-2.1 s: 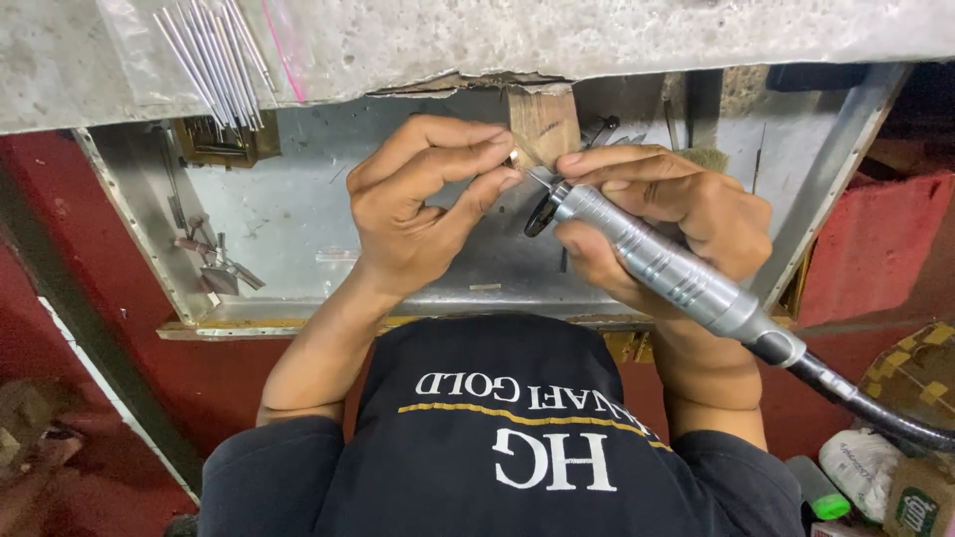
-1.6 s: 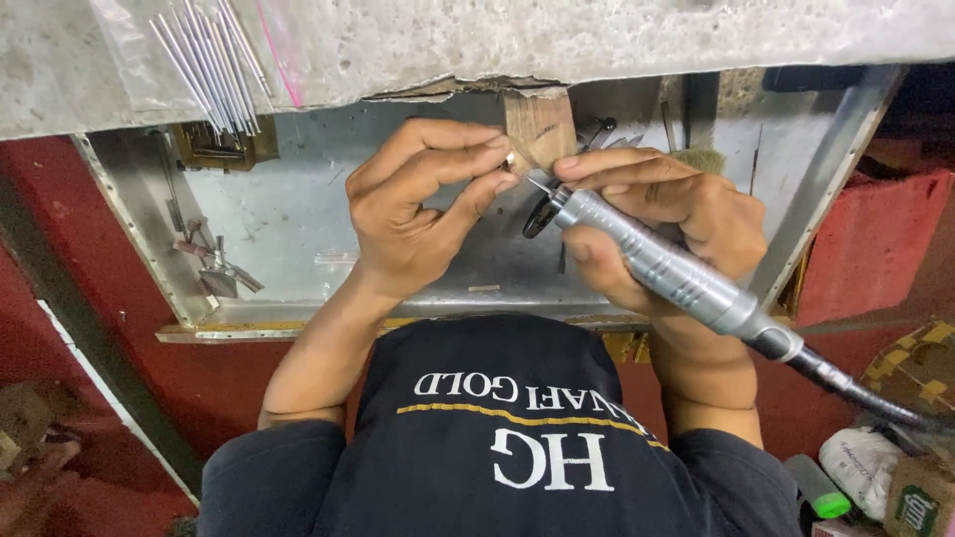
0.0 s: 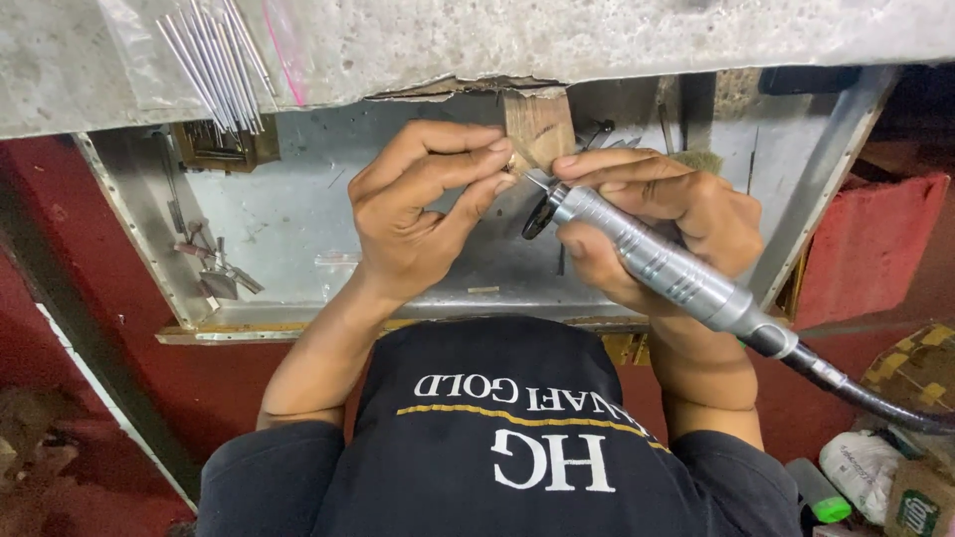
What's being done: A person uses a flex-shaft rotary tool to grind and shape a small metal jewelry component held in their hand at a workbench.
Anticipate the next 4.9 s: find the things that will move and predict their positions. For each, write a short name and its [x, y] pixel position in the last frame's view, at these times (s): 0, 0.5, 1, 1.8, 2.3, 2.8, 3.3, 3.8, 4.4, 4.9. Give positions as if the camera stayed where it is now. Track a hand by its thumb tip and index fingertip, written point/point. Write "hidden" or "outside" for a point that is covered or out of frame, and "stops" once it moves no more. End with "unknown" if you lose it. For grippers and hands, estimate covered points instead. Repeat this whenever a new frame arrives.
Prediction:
left hand: [505, 174]/[501, 152] [507, 173]/[502, 158] [503, 176]/[499, 157] [511, 174]/[501, 142] [509, 182]/[488, 154] [523, 198]/[500, 175] [510, 182]/[499, 168] [515, 181]/[497, 142] stops
right hand: [562, 239]/[617, 209] [554, 238]/[619, 211] [566, 233]/[621, 207] [578, 226]/[624, 203] [590, 230]/[628, 204] [598, 231]/[633, 204] [588, 239]/[627, 210] [576, 242]/[616, 210] [563, 241]/[613, 212] [547, 244]/[605, 212]

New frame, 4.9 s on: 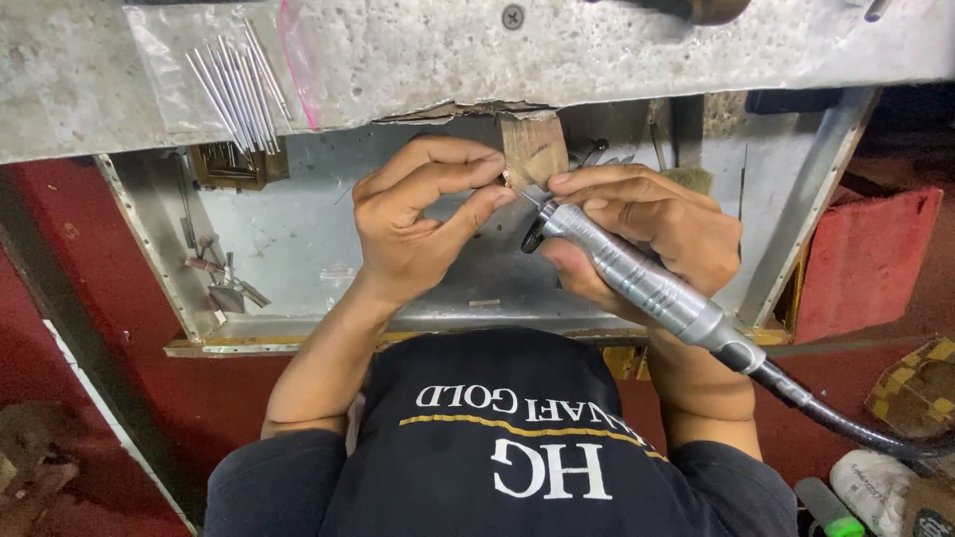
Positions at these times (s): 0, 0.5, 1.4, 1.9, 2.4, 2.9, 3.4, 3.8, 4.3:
right hand: [539, 254]/[593, 224] [556, 251]/[608, 222] [541, 254]/[599, 226] [549, 251]/[602, 223] [542, 253]/[600, 220] [561, 252]/[611, 227] [552, 254]/[601, 224] [547, 250]/[600, 223] [544, 252]/[603, 229]

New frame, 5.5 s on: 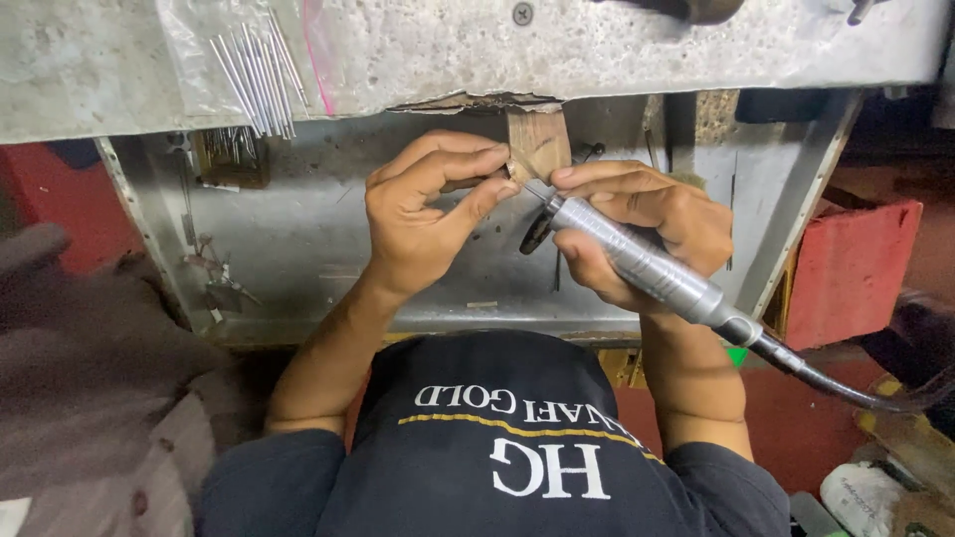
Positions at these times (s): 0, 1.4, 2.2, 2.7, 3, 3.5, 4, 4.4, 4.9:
right hand: [562, 240]/[609, 214] [552, 233]/[599, 200] [549, 228]/[591, 196] [545, 229]/[587, 199] [554, 229]/[584, 202] [552, 243]/[577, 201] [554, 249]/[582, 197] [556, 233]/[596, 204] [553, 230]/[591, 204]

